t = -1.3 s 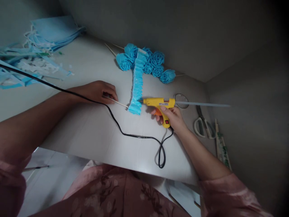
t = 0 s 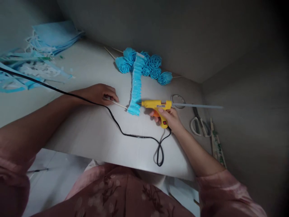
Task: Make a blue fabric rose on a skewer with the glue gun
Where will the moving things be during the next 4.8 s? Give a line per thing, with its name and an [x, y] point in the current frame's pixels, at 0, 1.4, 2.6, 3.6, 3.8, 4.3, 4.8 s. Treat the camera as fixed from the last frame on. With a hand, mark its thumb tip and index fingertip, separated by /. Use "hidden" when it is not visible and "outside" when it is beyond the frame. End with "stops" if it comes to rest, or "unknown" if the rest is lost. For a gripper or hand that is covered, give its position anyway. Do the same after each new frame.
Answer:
yellow hot glue gun: [159, 107] [166, 99] [171, 102] [164, 92] [174, 92] [159, 99] [175, 92]
wooden skewer: [117, 103] [105, 101] [118, 102] [117, 100] [115, 100] [114, 101] [113, 102]
left hand: [114, 103]/[117, 104] [123, 60]/[123, 62] [119, 102]/[120, 100] [116, 98]/[116, 100] [115, 98]/[115, 100] [112, 101]/[113, 102] [112, 101]/[113, 102]
right hand: [157, 108]/[151, 114] [167, 95]/[158, 106] [174, 102]/[163, 110] [170, 84]/[157, 96] [171, 90]/[159, 102] [156, 100]/[151, 109] [179, 87]/[165, 97]

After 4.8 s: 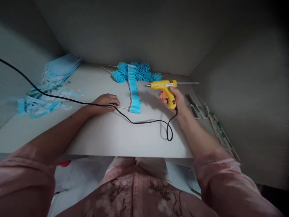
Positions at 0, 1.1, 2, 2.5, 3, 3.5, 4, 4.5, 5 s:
yellow hot glue gun: [166, 87] [157, 94] [157, 94] [169, 86] [153, 97] [152, 97] [154, 96] [164, 87] [160, 88]
right hand: [167, 83]/[159, 93] [154, 95]/[151, 104] [154, 95]/[152, 104] [171, 82]/[161, 92] [151, 96]/[149, 103] [150, 96]/[149, 103] [152, 93]/[150, 102] [164, 84]/[156, 93] [156, 90]/[152, 95]

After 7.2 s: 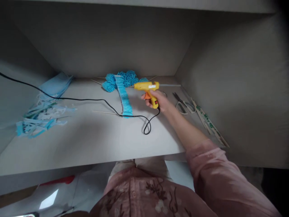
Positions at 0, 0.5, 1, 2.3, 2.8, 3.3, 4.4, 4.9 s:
yellow hot glue gun: [149, 88] [145, 92] [149, 88] [155, 87] [154, 87] [155, 86] [157, 84] [157, 83]
pleated blue fabric strip: [124, 96] [124, 96] [124, 96] [124, 98] [124, 99] [123, 91] [125, 79] [124, 90]
right hand: [145, 89]/[143, 97] [144, 90]/[142, 97] [144, 90]/[142, 98] [157, 87]/[151, 97] [156, 87]/[152, 97] [155, 85]/[152, 94] [157, 82]/[152, 90] [158, 82]/[154, 91]

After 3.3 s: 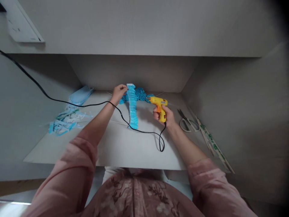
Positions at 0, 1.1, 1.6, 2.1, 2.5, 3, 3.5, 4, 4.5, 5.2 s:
pleated blue fabric strip: [132, 106] [135, 100] [134, 107] [133, 112] [133, 112] [133, 113] [133, 112] [132, 110] [132, 107] [132, 108]
left hand: [127, 89]/[127, 90] [129, 77]/[128, 80] unknown
right hand: [160, 103]/[156, 110] [162, 101]/[157, 107] [162, 101]/[158, 108] [162, 103]/[158, 108] [159, 103]/[156, 108] [159, 103]/[156, 106] [161, 102]/[157, 104] [161, 103]/[157, 106] [161, 103]/[158, 105] [159, 103]/[156, 107]

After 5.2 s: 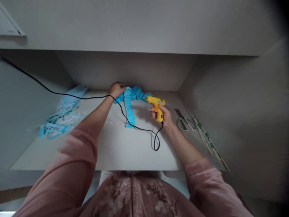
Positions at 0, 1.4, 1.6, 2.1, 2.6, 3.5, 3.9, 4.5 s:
yellow hot glue gun: [157, 103] [148, 115] [144, 113] [145, 117] [146, 115] [148, 113] [149, 114] [144, 116]
left hand: [124, 88]/[125, 87] [119, 117]/[119, 119] [120, 120]/[119, 121] [120, 126]/[119, 125] [117, 123]/[120, 125] [116, 122]/[118, 124] [117, 123]/[118, 124] [118, 124]/[119, 125]
right hand: [157, 102]/[153, 106] [142, 119]/[143, 122] [140, 118]/[142, 122] [141, 120]/[142, 125] [141, 120]/[142, 123] [146, 114]/[146, 120] [146, 115]/[144, 121] [140, 118]/[141, 122]

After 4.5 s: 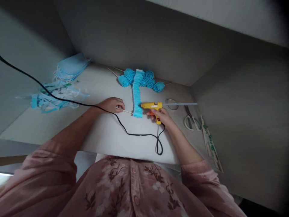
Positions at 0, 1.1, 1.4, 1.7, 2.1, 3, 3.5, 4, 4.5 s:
yellow hot glue gun: [154, 107] [166, 102] [159, 99] [155, 102] [152, 105] [155, 103] [161, 96] [162, 94] [152, 99]
right hand: [151, 108]/[149, 112] [164, 103]/[157, 108] [157, 100]/[153, 104] [152, 102]/[149, 107] [149, 106]/[147, 109] [151, 104]/[148, 108] [157, 105]/[157, 101] [158, 102]/[156, 100] [150, 106]/[152, 105]

